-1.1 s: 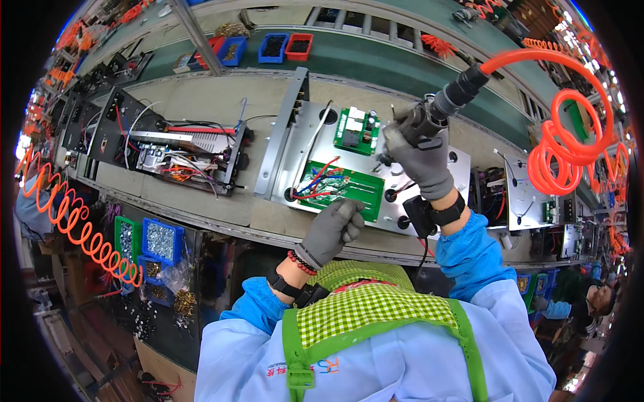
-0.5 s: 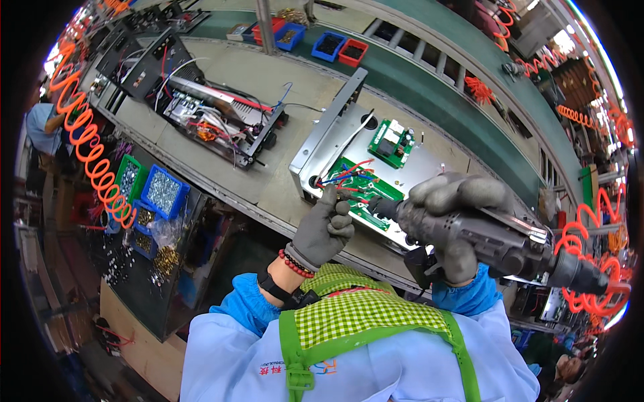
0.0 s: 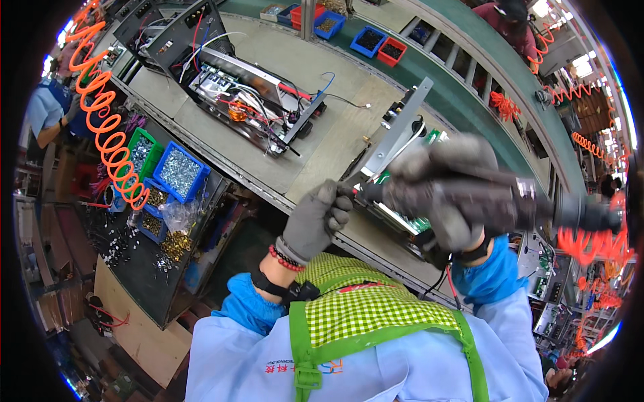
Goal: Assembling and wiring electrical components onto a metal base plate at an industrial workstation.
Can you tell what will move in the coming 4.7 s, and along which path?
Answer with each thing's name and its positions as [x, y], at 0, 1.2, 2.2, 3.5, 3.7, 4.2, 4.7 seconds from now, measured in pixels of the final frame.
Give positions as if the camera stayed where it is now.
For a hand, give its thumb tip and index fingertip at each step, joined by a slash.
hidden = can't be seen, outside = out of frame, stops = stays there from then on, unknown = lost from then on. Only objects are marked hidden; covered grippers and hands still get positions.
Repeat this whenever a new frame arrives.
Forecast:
black pneumatic screwdriver with orange coiled hose: [473, 199] [285, 104] [418, 0] [449, 39] [417, 21] [354, 45] [345, 63]
left hand: [326, 179]/[345, 189] [372, 205]/[371, 212] [350, 116]/[360, 111] [380, 82]/[393, 93] [397, 96]/[402, 109] [394, 105]/[396, 110] [419, 158]/[413, 153]
right hand: [416, 197]/[435, 144] [276, 118]/[293, 114] outside [424, 38]/[430, 23] [397, 29]/[401, 17] [345, 51]/[353, 50] [337, 68]/[347, 69]

